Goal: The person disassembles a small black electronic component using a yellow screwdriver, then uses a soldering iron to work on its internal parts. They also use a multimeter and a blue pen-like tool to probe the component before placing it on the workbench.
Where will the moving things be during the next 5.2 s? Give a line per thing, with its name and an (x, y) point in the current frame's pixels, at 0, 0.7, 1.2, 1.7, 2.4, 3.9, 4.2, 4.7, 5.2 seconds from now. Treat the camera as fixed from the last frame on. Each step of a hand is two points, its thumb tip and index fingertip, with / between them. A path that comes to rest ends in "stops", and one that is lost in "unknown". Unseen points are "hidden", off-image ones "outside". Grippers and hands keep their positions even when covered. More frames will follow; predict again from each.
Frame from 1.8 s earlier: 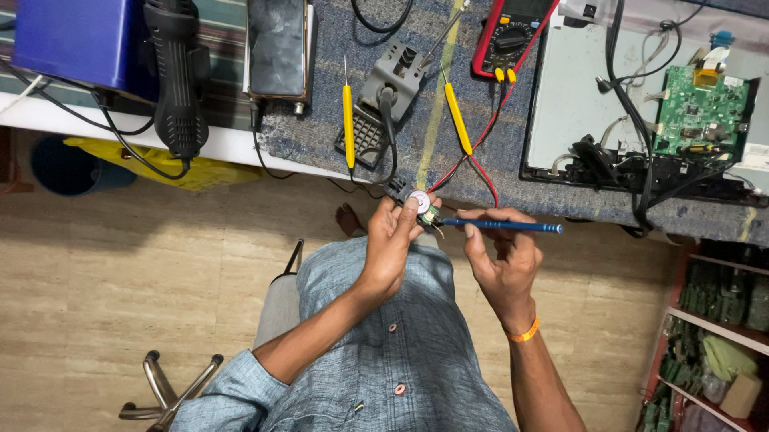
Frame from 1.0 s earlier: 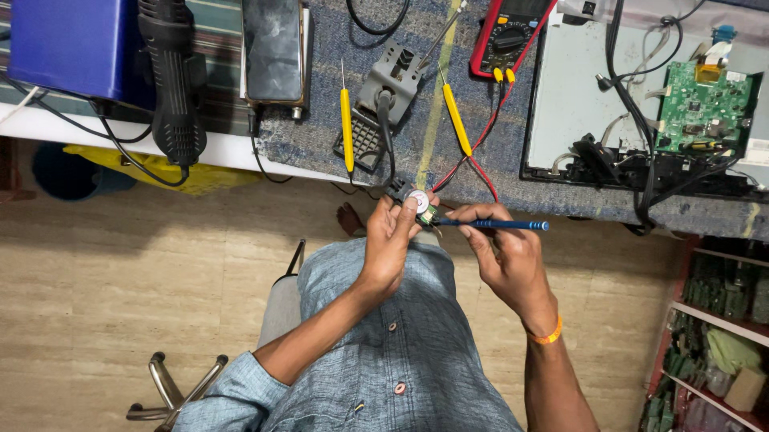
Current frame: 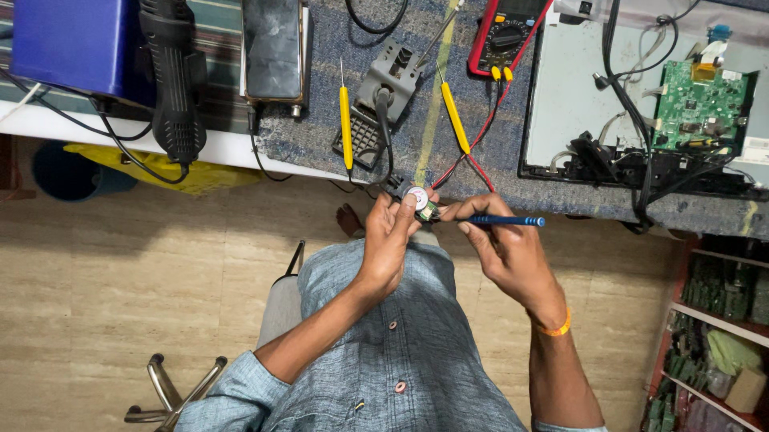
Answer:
small black electronic component with white disc: (413, 199) (417, 195) (424, 189) (429, 194) (416, 188) (431, 198) (438, 195) (447, 143) (431, 140)
blue precision screwdriver: (495, 221) (507, 116) (508, 127) stops
left hand: (410, 196)/(417, 189) (403, 193)/(421, 180) (409, 186)/(432, 178) (418, 190)/(439, 181) (410, 192)/(420, 172) (427, 200)/(433, 186) (442, 197)/(443, 181) (452, 102)/(457, 70) (401, 176)/(405, 164)
right hand: (460, 224)/(459, 217) (493, 132)/(512, 124) (468, 229)/(474, 222) (453, 234)/(457, 224) (436, 221)/(441, 214) (444, 224)/(452, 195) (441, 219)/(443, 197) (439, 166)/(445, 160) (426, 161)/(438, 159)

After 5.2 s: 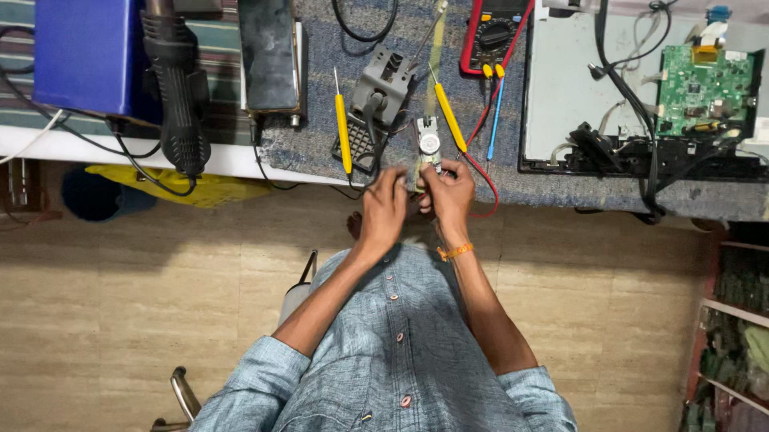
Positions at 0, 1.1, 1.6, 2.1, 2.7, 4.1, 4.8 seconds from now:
small black electronic component with white disc: (429, 145) (452, 185) (452, 185) (452, 185) (452, 185) hidden hidden
left hand: (400, 182)/(404, 170) (352, 224)/(351, 219) (304, 270)/(307, 269) (317, 321)/(317, 325) (350, 279)/(338, 280) (265, 283)/(266, 278) (14, 154)/outside
right hand: (425, 166)/(438, 164) (443, 195)/(445, 185) (375, 171)/(382, 133) (489, 169)/(502, 151) (451, 266)/(450, 262) (387, 283)/(380, 278) (265, 207)/(265, 203)

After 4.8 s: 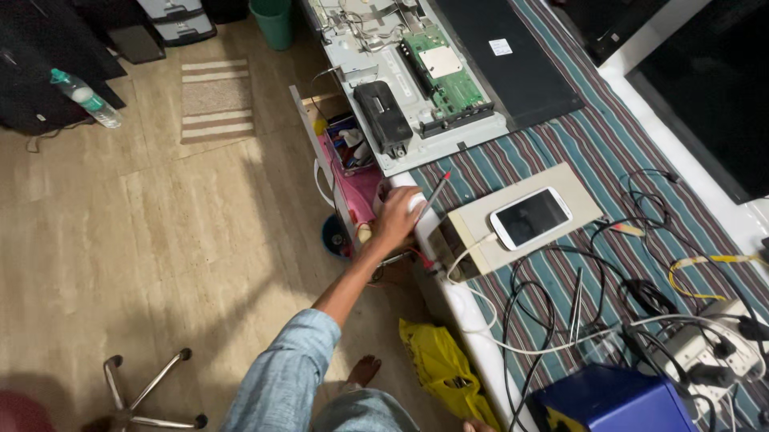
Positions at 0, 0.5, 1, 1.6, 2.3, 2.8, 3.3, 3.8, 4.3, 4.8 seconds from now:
wooden tool drawer with pink lining: (351, 178) (351, 178) (351, 178) (348, 88) (341, 78) (345, 70) (343, 71) (350, 69) (370, 57) hidden
small blue solder wire spool: hidden hidden hidden hidden hidden hidden hidden (374, 143) (379, 284) outside
left hand: (424, 202)/(420, 186) (433, 168)/(432, 142) (365, 132)/(364, 122) (329, 72)/(325, 70) (302, 66)/(293, 65) (297, 63)/(295, 61) (298, 68)/(302, 63) (321, 66)/(330, 58) (335, 120)/(327, 116) (447, 250)/(427, 250)
right hand: (462, 396)/(463, 392) (447, 330)/(449, 327) (417, 228)/(421, 225) (320, 102)/(347, 96) (340, 70)/(345, 83) (395, 95)/(400, 96) (394, 81)/(400, 82) (366, 151)/(369, 155) (367, 290)/(367, 295) outside

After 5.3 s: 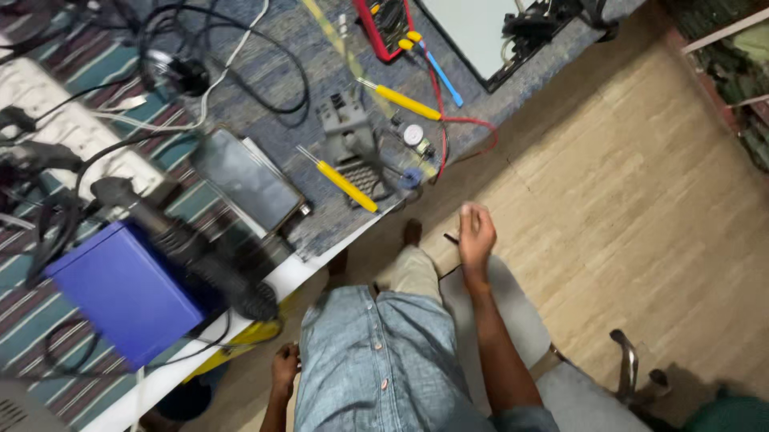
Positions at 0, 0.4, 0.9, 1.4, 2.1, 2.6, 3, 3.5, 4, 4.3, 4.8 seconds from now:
gray soldering iron: (364, 146) (364, 146) (364, 146) (364, 146) (364, 146) (340, 144) (341, 156) (455, 159) (439, 159) (434, 159) (409, 174)
gray soldering iron stand: (352, 144) (352, 144) (352, 144) (352, 144) (352, 144) (352, 144) (352, 144) (352, 144) (355, 171) (355, 159) (358, 167)
yellow multimeter probe with black lead: (347, 186) (347, 186) (347, 186) (347, 186) (347, 186) (347, 186) (347, 186) (319, 178) (318, 166) (327, 161) (308, 191)
left hand: (304, 314)/(313, 321) (342, 256)/(344, 262) (350, 245)/(348, 250) (343, 232)/(336, 232) (387, 264)/(377, 262) (328, 246)/(324, 240) (345, 229)/(336, 224) (378, 227)/(361, 207) (377, 206)/(361, 207) (390, 183)/(376, 188) (355, 205)/(343, 199)
right hand: (465, 211)/(464, 210) (454, 239)/(455, 242) (449, 218)/(448, 219) (437, 182)/(435, 182) (363, 167)/(358, 122) (334, 170)/(337, 154) (335, 176)/(338, 163) (455, 175)/(457, 166) (449, 177)/(450, 167) (434, 177)/(434, 156) (403, 185)/(405, 172)

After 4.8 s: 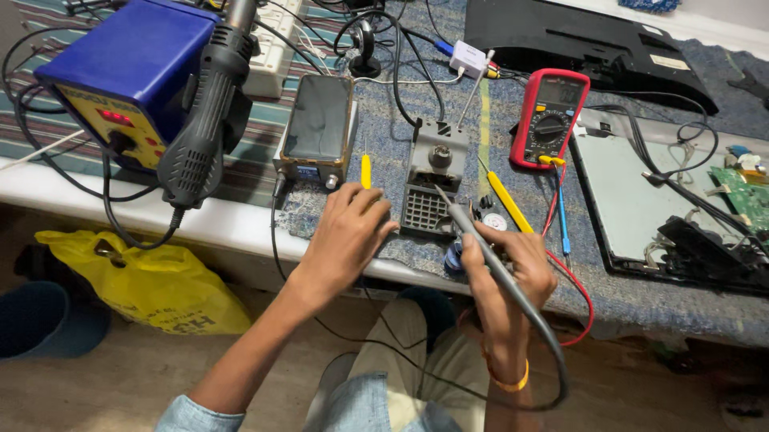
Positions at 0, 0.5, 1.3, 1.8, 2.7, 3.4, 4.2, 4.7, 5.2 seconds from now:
gray soldering iron: (483, 250) (457, 224) (558, 256) (589, 310) (602, 336) (564, 322) (553, 316) (558, 299) (558, 179)
gray soldering iron stand: (435, 182) (432, 178) (449, 190) stops
yellow multimeter probe with black lead: (365, 178) (382, 202) stops
small blue solder wire spool: (454, 257) (454, 257) (454, 257) (454, 257) (469, 260) (457, 301) (454, 316) (442, 271) (408, 222)
left hand: (395, 227)/(389, 204) (404, 240)/(406, 214) (402, 237)/(406, 211) (419, 253)/(425, 231) (458, 282)/(489, 261) (482, 328)/(487, 305) (486, 329)/(482, 301) (455, 270)/(451, 260) (411, 237)/(413, 206)
right hand: (469, 241)/(483, 226) (436, 209)/(445, 197) (579, 255)/(563, 254) (609, 310)/(589, 298) (618, 350)/(607, 328) (513, 344)/(547, 332) (506, 315)/(537, 317) (533, 304)/(541, 287) (523, 175)/(529, 163)

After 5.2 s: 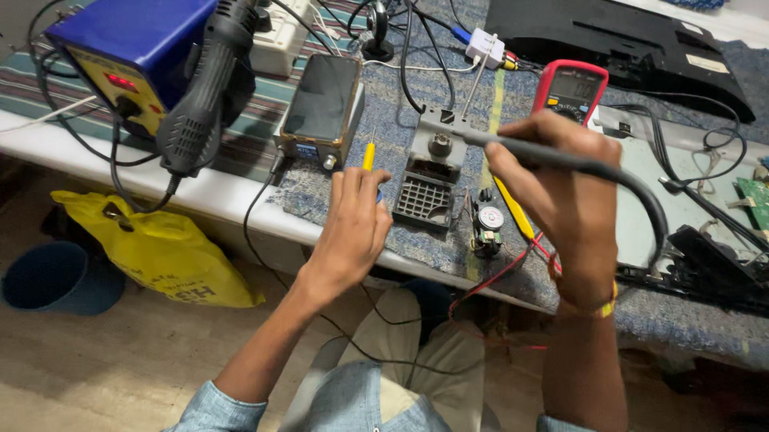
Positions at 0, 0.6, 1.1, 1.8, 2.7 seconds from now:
gray soldering iron: (523, 148) (557, 264) (533, 295) (500, 325) (487, 318)
small blue solder wire spool: (380, 192) (404, 229) (423, 236) hidden hidden
left hand: (382, 207)/(385, 175) (427, 229)/(423, 221) (435, 236)/(433, 226) (444, 238)/(443, 227) (444, 240)/(444, 229)
right hand: (491, 143)/(499, 132) (547, 248)/(564, 240) (526, 297)/(545, 287) (493, 326)/(513, 318) (477, 315)/(499, 304)

